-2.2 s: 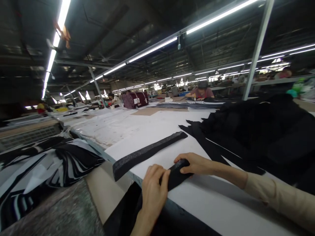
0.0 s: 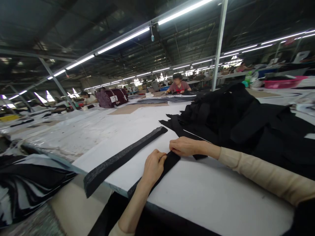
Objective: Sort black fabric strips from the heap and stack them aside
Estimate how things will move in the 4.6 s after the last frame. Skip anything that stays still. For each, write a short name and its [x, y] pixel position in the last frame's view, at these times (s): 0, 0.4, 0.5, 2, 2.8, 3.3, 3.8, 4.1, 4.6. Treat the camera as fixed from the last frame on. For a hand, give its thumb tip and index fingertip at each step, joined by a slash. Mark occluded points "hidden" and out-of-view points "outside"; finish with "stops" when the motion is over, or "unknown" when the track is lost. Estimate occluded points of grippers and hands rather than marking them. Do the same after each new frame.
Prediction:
black fabric strip: [139, 184] [137, 186] [136, 187] [140, 196] [145, 195] [149, 184] [151, 180] [150, 182] [149, 180]
left hand: [165, 157]/[169, 156] [163, 158]/[171, 156] [163, 159]/[171, 159] [142, 176]/[149, 175] [153, 162]/[157, 161] [149, 166]/[153, 163] [145, 172]/[151, 171] [145, 173]/[151, 171] [140, 177]/[146, 173]
right hand: [174, 149]/[174, 151] [175, 150]/[176, 154] [175, 153]/[176, 155] [178, 155]/[160, 159] [175, 150]/[160, 154] [175, 150]/[162, 151] [171, 156]/[154, 160] [168, 162]/[149, 166] [175, 151]/[158, 155]

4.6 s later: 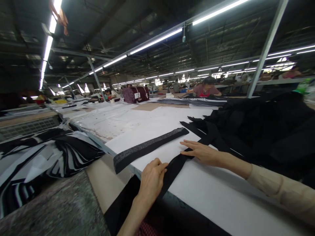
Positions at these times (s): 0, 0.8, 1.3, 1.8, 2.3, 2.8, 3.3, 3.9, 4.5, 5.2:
black fabric strip: [170, 173] [163, 176] [177, 169] [173, 175] [170, 174] [171, 176] [169, 178] [190, 178] [212, 179] [226, 166]
left hand: [164, 168]/[170, 167] [156, 171]/[162, 170] [171, 163]/[175, 162] [168, 170]/[171, 169] [160, 176]/[164, 177] [155, 178]/[158, 177] [152, 183]/[157, 182] [185, 194]/[189, 181] [155, 149]/[155, 148] [177, 145]/[178, 145]
right hand: [199, 153]/[180, 153] [190, 161]/[168, 162] [187, 154]/[175, 154] [191, 161]/[171, 162] [189, 165]/[167, 165] [187, 169]/[163, 172] [185, 171]/[161, 174] [176, 159]/[171, 153] [189, 156]/[188, 145] [202, 130]/[199, 125]

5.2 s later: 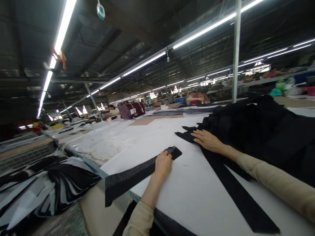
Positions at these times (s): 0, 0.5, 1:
black fabric strip: [224, 176] [226, 187] [226, 187]
left hand: [172, 160]/[174, 159] [173, 160]/[174, 160] [180, 163]/[174, 159]
right hand: [195, 140]/[191, 136] [181, 156]/[181, 153] [179, 157]/[177, 151]

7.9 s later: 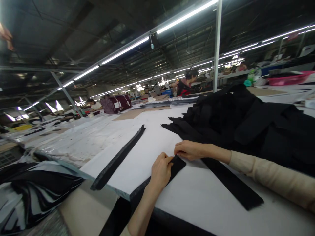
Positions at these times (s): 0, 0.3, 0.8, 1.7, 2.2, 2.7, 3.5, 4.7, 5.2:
black fabric strip: [143, 190] [143, 191] [141, 193] [142, 190] [140, 197] [142, 202] [145, 204] [152, 189] [147, 195]
left hand: [171, 163]/[176, 160] [171, 163]/[176, 160] [168, 164]/[174, 159] [173, 157]/[178, 157] [153, 175]/[161, 172] [143, 184]/[151, 183] [139, 192]/[144, 185] [143, 185]/[150, 180] [136, 198]/[143, 190]
right hand: [180, 154]/[177, 158] [180, 155]/[178, 158] [180, 155]/[180, 158] [184, 153]/[176, 154] [187, 155]/[174, 158] [183, 161]/[165, 165] [178, 166]/[156, 173] [176, 160]/[156, 166] [171, 169]/[149, 176]

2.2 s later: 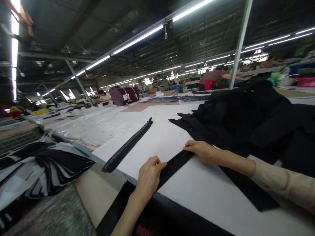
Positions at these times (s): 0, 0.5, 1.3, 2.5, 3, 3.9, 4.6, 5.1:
black fabric strip: [148, 184] [149, 189] [152, 190] [159, 178] [155, 183] [163, 170] [164, 169] [163, 167]
left hand: [161, 165]/[168, 164] [152, 173]/[159, 172] [148, 179]/[153, 173] [152, 174]/[158, 170] [145, 184]/[151, 178] [156, 166]/[160, 164] [155, 169]/[159, 169] [155, 167]/[159, 165]
right hand: [196, 151]/[182, 152] [191, 156]/[173, 158] [186, 160]/[164, 164] [184, 155]/[164, 158] [179, 162]/[157, 166] [179, 150]/[165, 150] [178, 158]/[157, 162] [169, 159]/[157, 164]

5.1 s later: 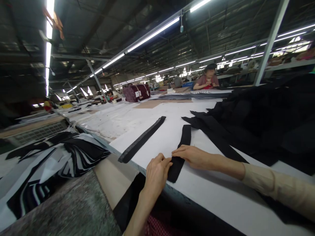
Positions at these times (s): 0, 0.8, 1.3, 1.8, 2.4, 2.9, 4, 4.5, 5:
black fabric strip: [177, 164] [175, 168] [174, 165] [175, 168] [187, 169] [181, 158] [226, 143] hidden hidden
black fabric strip: [143, 139] [143, 139] [143, 139] [143, 139] [143, 139] [143, 139] [144, 142] [148, 149] [147, 146]
left hand: [169, 163]/[173, 161] [157, 173]/[162, 174] [159, 175]/[163, 178] [149, 177]/[154, 174] [183, 198]/[184, 179] [183, 198]/[181, 174] [138, 155]/[139, 154] [126, 157]/[126, 158] [142, 143]/[137, 139]
right hand: [184, 157]/[171, 161] [184, 162]/[166, 168] [185, 162]/[166, 167] [186, 165]/[162, 173] [187, 154]/[182, 151] [176, 150]/[170, 144] [205, 136]/[202, 133] unknown

